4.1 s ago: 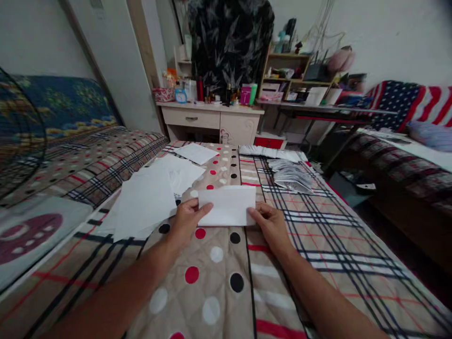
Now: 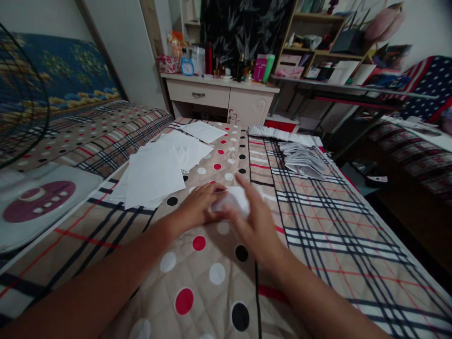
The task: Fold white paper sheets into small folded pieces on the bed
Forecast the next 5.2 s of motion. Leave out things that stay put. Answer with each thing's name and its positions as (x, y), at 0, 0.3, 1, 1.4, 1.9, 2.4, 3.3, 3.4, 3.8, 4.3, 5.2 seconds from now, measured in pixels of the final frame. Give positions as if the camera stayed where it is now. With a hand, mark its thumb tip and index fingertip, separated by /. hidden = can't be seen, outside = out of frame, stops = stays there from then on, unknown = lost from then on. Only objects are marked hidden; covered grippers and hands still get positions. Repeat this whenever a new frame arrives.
white paper sheet: (232, 202) (241, 205) (235, 202) (237, 203) (235, 203) (235, 202) (239, 205) (242, 204) (229, 202) (233, 204) (238, 205)
left hand: (227, 215)/(230, 193) (221, 208)/(230, 196) (228, 239)/(239, 221) (206, 233)/(218, 218) (194, 236)/(207, 224) (308, 247)/(313, 224) (238, 208)/(242, 188) (234, 209)/(239, 189) (229, 207)/(232, 188) (213, 207)/(216, 187) (231, 220)/(230, 194)
right hand: (229, 207)/(238, 179) (183, 265)/(214, 211) (232, 261)/(248, 215) (199, 283)/(220, 220) (236, 275)/(251, 220) (243, 263)/(240, 232) (178, 226)/(201, 180) (187, 211)/(208, 177) (227, 209)/(231, 184) (252, 204)/(256, 186) (256, 204)/(257, 186)

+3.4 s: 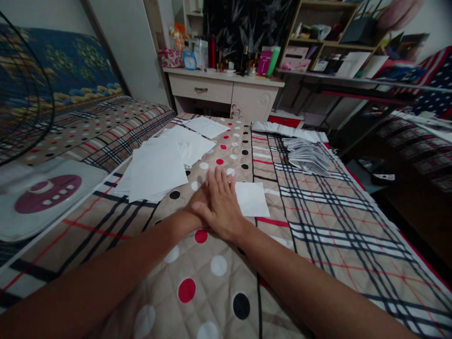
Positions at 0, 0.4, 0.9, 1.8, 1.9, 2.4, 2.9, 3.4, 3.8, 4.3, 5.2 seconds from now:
white paper sheet: (244, 199) (231, 197) (235, 199) (240, 200) (241, 200) (242, 199) (255, 186) (240, 218) (237, 223) (240, 214) (238, 203)
left hand: (236, 204)/(241, 184) (230, 202)/(234, 183) (215, 201)/(218, 182) (233, 214)/(232, 188) (228, 210)/(232, 190) (223, 199)/(227, 182) (227, 187)/(225, 177) (230, 194)/(229, 199) (243, 196)/(240, 199) (227, 190)/(224, 192) (228, 189)/(224, 187)
right hand: (189, 204)/(210, 171) (229, 203)/(233, 179) (254, 199)/(258, 181) (258, 199)/(259, 181) (257, 199)/(260, 181) (254, 193)/(254, 187) (243, 208)/(245, 198) (255, 191)/(258, 195) (246, 196)/(244, 197) (255, 194)/(253, 196) (254, 191)/(249, 191)

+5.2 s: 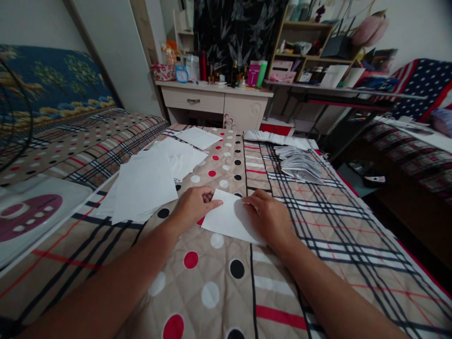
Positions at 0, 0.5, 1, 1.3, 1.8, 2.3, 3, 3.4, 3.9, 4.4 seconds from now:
left hand: (221, 202)/(217, 200) (223, 206)/(227, 209) (225, 210)/(229, 212) (223, 210)/(230, 211) (220, 200)/(220, 196) (220, 200)/(220, 197) (218, 199)/(217, 195) (221, 203)/(219, 201) (221, 205)/(219, 204) (222, 195)/(219, 186)
right hand: (248, 204)/(243, 203) (244, 212)/(238, 208) (248, 215)/(238, 204) (248, 215)/(238, 204) (246, 214)/(238, 204) (246, 214)/(238, 204) (246, 213)/(238, 204) (244, 212)/(238, 205) (245, 212)/(238, 207) (246, 200)/(245, 204)

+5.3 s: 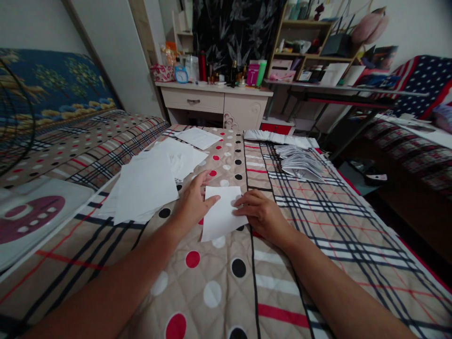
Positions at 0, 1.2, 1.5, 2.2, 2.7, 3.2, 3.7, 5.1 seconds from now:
white paper sheet: (222, 212) (223, 200) (225, 194) (228, 197) (230, 197) stops
left hand: (220, 195)/(213, 172) (217, 205)/(211, 202) (220, 194)/(218, 192) (218, 191)/(216, 186) (219, 193)/(217, 190) (216, 190)/(213, 194) (216, 190)/(213, 193) (218, 192)/(209, 197)
right hand: (245, 214)/(232, 216) (236, 203)/(242, 203) (238, 194)/(245, 198) (241, 191)/(246, 195) (244, 188)/(251, 194) stops

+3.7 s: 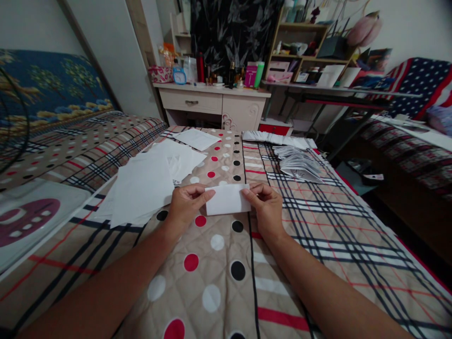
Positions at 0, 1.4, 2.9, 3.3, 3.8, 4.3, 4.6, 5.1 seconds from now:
white paper sheet: (228, 200) (229, 202) (226, 208) (226, 209) (230, 208) (228, 210) (229, 208) (234, 184)
left hand: (215, 192)/(212, 195) (217, 193)/(208, 199) (223, 219)/(226, 209) (224, 221)/(225, 208) (214, 213)/(223, 209) (221, 223)/(225, 208) (225, 226)/(223, 208) (226, 197)/(220, 190)
right hand: (245, 189)/(250, 197) (246, 189)/(251, 198) (241, 202)/(239, 203) (237, 201)/(233, 197) (202, 255)/(204, 220) (231, 250)/(239, 224) (242, 210)/(246, 195) (243, 187)/(247, 193)

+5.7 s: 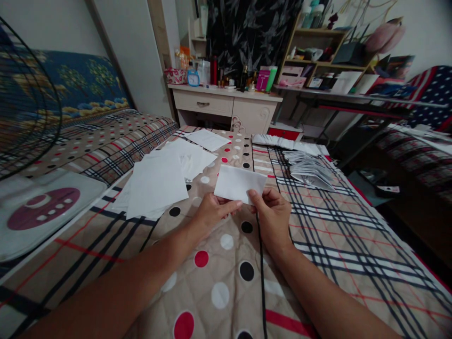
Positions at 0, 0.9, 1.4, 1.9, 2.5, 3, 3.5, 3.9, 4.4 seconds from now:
white paper sheet: (240, 186) (243, 185) (248, 181) (248, 184) (237, 178) (231, 180) (255, 177) (241, 183) (242, 188)
left hand: (243, 202)/(240, 206) (233, 199)/(232, 203) (234, 197)/(234, 207) (233, 201)/(231, 210) (222, 193)/(222, 198) (241, 199)/(238, 207) (209, 185)/(211, 188) (232, 193)/(230, 204) (223, 184)/(230, 202)
right hand: (251, 190)/(254, 196) (247, 195)/(251, 204) (245, 195)/(249, 205) (250, 194)/(256, 204) (261, 190)/(263, 196) (241, 195)/(244, 207) (265, 190)/(271, 202) (250, 196)/(256, 209) (259, 195)/(266, 210)

